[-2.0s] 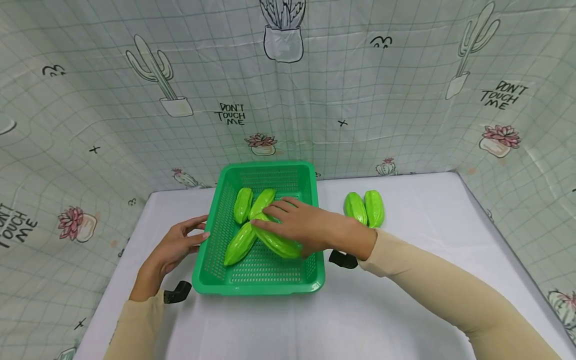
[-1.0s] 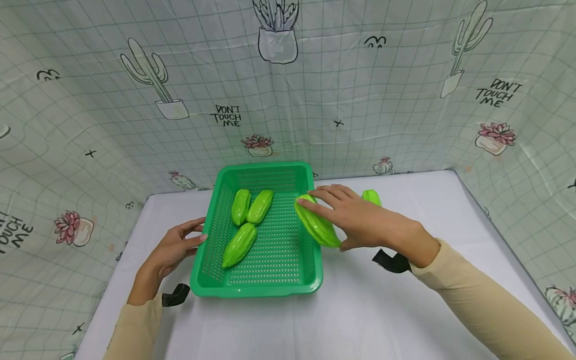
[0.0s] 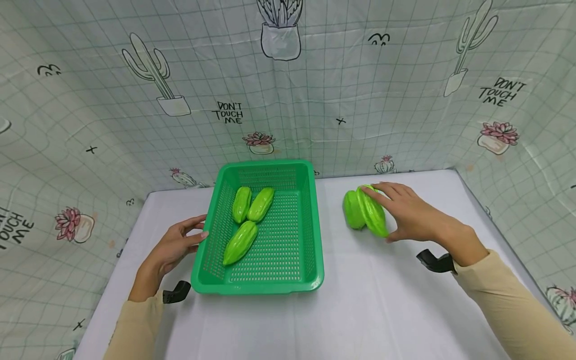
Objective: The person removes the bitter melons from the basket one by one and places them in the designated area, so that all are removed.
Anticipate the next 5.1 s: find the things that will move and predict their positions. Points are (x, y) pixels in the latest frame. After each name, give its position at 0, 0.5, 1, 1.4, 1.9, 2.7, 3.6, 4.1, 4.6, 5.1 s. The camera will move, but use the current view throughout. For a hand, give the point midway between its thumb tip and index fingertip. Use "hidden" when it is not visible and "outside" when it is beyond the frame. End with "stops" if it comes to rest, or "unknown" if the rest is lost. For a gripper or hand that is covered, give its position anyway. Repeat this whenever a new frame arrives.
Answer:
green bitter melon: (373, 211) (388, 208) (394, 207) (394, 209) (393, 210) (392, 208) (397, 206) stops
right hand: (375, 215) (390, 211) (395, 209) (395, 210) (394, 211) (395, 210) (398, 207) (383, 203) (363, 202) (342, 203)

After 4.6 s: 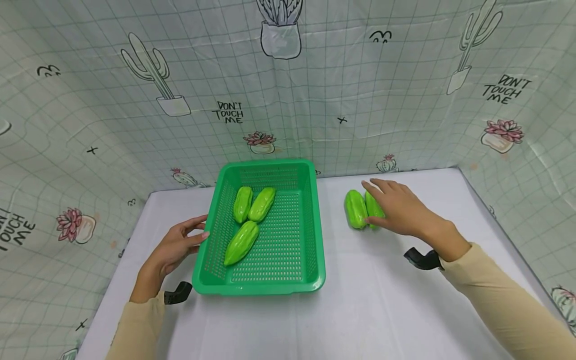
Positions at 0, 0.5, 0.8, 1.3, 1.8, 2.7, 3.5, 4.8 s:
right hand: (364, 202) (343, 203) (331, 205) (312, 205) (293, 204) (276, 196) (262, 197) (258, 201)

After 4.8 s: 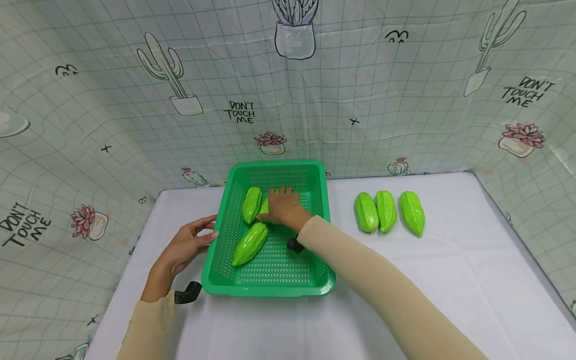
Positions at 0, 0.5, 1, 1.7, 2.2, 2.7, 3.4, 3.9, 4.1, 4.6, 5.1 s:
green bitter melon: (265, 208) (269, 209) (273, 214) (276, 213) (285, 209) (305, 206) (347, 219) (365, 241) (369, 246) (374, 257) (377, 264)
right hand: (267, 202) (268, 206) (273, 213) (275, 215) (283, 213) (303, 210) (344, 222) (360, 240) (364, 245) (369, 257) (371, 265)

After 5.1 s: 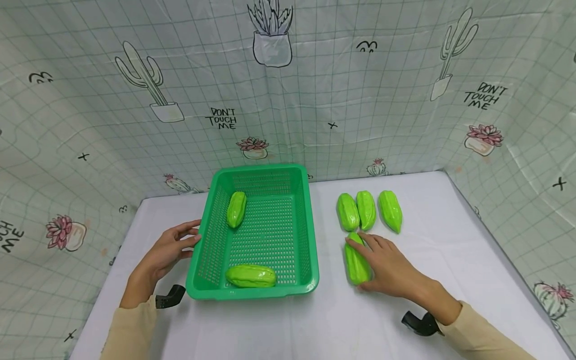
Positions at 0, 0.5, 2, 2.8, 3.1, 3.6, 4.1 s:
right hand: (352, 262) (352, 259) (314, 234) (274, 233) (261, 241) (251, 257) (251, 274)

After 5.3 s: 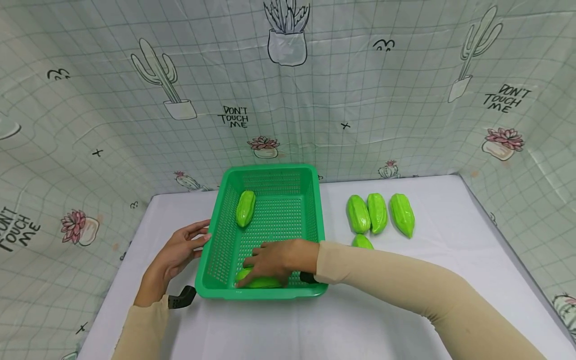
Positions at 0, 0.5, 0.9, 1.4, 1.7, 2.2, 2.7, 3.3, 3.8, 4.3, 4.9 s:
green bitter melon: (258, 281) (261, 278) (264, 263) (292, 237) (316, 230) (358, 229) (380, 237) (395, 246) (394, 256) stops
right hand: (262, 288) (265, 283) (266, 267) (290, 241) (313, 234) (353, 232) (373, 241) (388, 249) (387, 258) (384, 261) (384, 256)

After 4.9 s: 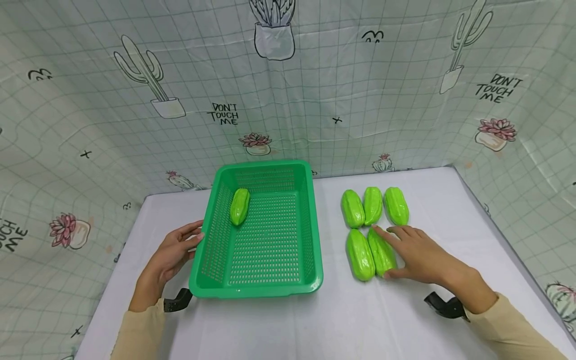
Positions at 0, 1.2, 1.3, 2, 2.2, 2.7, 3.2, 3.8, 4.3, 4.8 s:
right hand: (378, 251) (360, 223) (357, 222) (326, 209) (317, 207) (290, 207) (270, 206) (253, 206) (244, 206) (240, 206)

